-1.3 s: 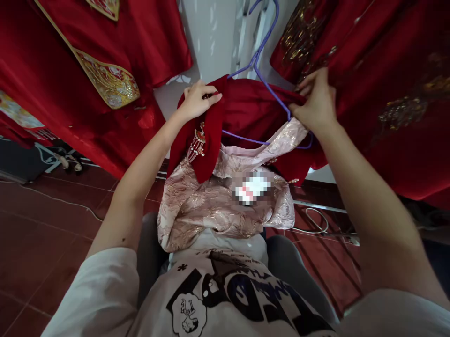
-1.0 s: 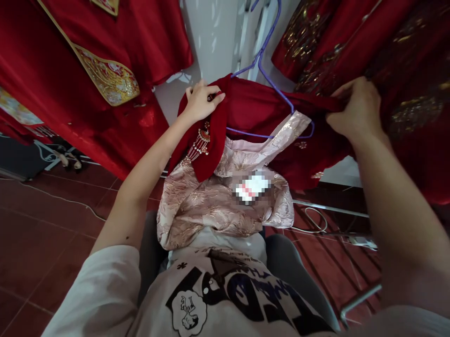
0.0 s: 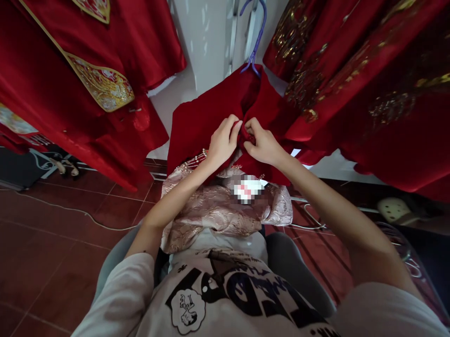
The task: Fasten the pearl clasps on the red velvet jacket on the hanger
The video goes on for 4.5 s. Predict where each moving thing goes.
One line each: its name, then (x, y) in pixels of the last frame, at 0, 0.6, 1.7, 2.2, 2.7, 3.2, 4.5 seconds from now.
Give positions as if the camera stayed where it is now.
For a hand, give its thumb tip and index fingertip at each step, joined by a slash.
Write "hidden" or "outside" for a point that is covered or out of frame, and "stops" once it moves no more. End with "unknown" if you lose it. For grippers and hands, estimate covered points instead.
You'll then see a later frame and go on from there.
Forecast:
left hand: (240, 123)/(242, 126) (230, 138)/(229, 131) (239, 140)/(238, 142) (241, 140)/(240, 140) (239, 140)/(242, 138) (241, 138)/(243, 136) (205, 147)/(208, 144)
right hand: (246, 145)/(243, 133) (237, 139)/(241, 131) (239, 136)/(239, 127) (242, 139)/(241, 127) (244, 139)/(241, 129) (245, 136)/(239, 125) (279, 148)/(282, 134)

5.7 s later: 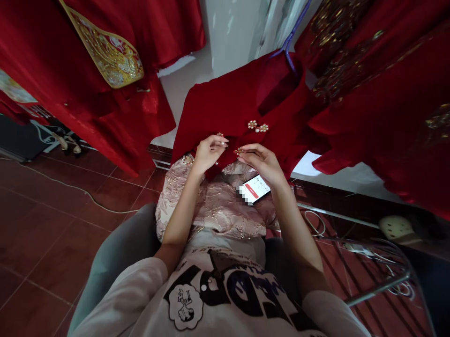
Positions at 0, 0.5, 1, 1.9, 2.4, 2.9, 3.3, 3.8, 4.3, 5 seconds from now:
left hand: (223, 148)/(225, 142) (228, 149)/(232, 141) (225, 148)/(230, 142) (217, 165)/(213, 160) (221, 164)/(222, 160) (225, 166)/(224, 158) (219, 163)/(218, 158) (219, 163)/(221, 158) (222, 165)/(226, 162) (220, 171)/(211, 152)
right hand: (241, 157)/(242, 150) (231, 149)/(237, 143) (230, 145)/(233, 143) (267, 161)/(265, 156) (255, 169)/(255, 162) (256, 170)/(257, 168) (256, 172)/(257, 168) (251, 169)/(252, 168) (247, 166)/(246, 165) (231, 164)/(231, 162)

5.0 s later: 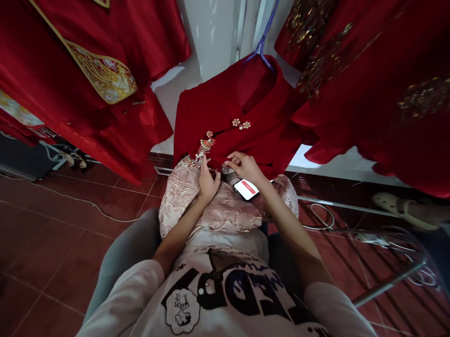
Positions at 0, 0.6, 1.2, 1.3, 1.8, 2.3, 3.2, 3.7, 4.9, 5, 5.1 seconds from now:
left hand: (217, 170)/(205, 154) (209, 160)/(203, 151) (216, 164)/(215, 163) (219, 166)/(217, 165) (220, 168)/(218, 165) (220, 167)/(219, 165) (218, 168)/(218, 163) (221, 169)/(219, 166) (222, 169)/(221, 169) (223, 169)/(221, 168) (223, 169)/(220, 166)
right hand: (225, 163)/(226, 161) (225, 162)/(226, 160) (224, 162)/(225, 161) (222, 163)/(222, 162) (222, 163)/(221, 162) (223, 163)/(221, 162) (245, 150)/(244, 148) (224, 167)/(223, 162) stops

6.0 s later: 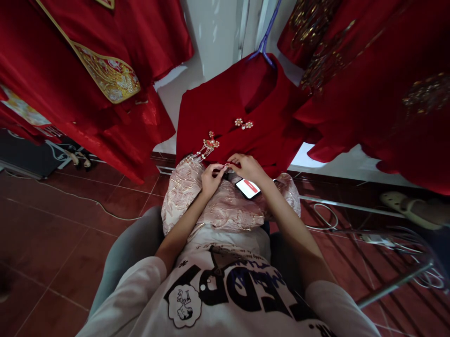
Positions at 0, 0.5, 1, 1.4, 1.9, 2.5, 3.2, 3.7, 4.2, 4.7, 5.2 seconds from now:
red velvet jacket with pearl clasps: (238, 115) (240, 114) (241, 114) (242, 113) (244, 114) (245, 112) (245, 100) (248, 126) (245, 146) stops
pink brocade dress: (226, 204) (226, 204) (226, 204) (226, 204) (226, 204) (226, 204) (226, 204) (228, 187) (229, 188) (229, 188) (229, 193)
left hand: (226, 169)/(223, 167) (209, 148)/(213, 149) (218, 135)/(223, 137) (246, 136)/(242, 134) (251, 119)/(245, 118) (238, 111)/(236, 107) (181, 94)/(178, 91) (189, 130)/(180, 128) (207, 97)/(205, 94) (184, 125)/(186, 130) (231, 135)/(234, 138)
right hand: (231, 165)/(227, 163) (237, 163)/(237, 159) (247, 163)/(250, 157) (256, 161)/(260, 155) (288, 150)/(292, 147) (260, 113)/(255, 101) unknown

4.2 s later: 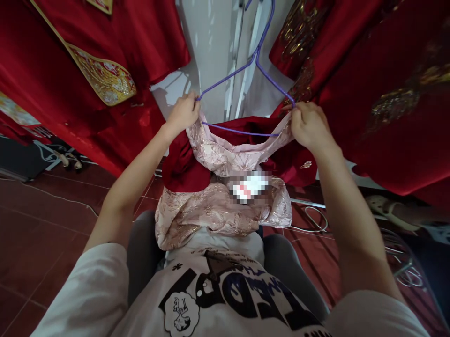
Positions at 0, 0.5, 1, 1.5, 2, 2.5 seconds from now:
pink brocade dress: (224, 192) (223, 192) (224, 197) (228, 199) (225, 201) (223, 199)
purple wire hanger: (250, 94) (250, 94) (250, 94) (245, 100) stops
left hand: (203, 103)/(201, 100) (180, 129)/(182, 134) (226, 140)/(228, 143) (240, 152)/(242, 152) (239, 152)/(239, 154) (236, 152)/(237, 153)
right hand: (295, 109)/(282, 111) (301, 132)/(293, 131) (299, 142)/(294, 139) (313, 140)/(308, 117) (313, 139)/(304, 125) (306, 118)/(297, 104)

